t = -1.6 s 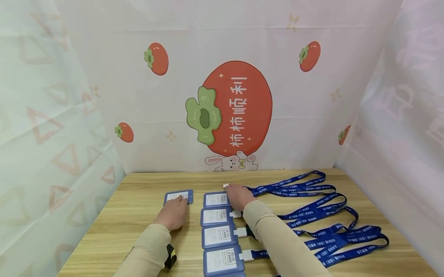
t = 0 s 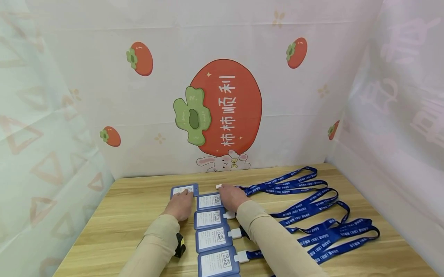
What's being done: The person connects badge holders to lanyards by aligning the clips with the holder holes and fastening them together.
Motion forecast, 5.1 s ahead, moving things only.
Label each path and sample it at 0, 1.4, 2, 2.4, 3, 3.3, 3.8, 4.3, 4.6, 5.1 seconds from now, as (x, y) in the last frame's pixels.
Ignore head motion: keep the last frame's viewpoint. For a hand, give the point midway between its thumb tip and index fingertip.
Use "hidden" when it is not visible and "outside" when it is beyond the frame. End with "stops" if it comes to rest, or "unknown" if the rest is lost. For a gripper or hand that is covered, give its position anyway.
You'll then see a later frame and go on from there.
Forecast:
blue badge holder with white card: (185, 192) (197, 189) (199, 188) (202, 189) (204, 188) stops
left hand: (186, 198) (200, 196) (202, 197) stops

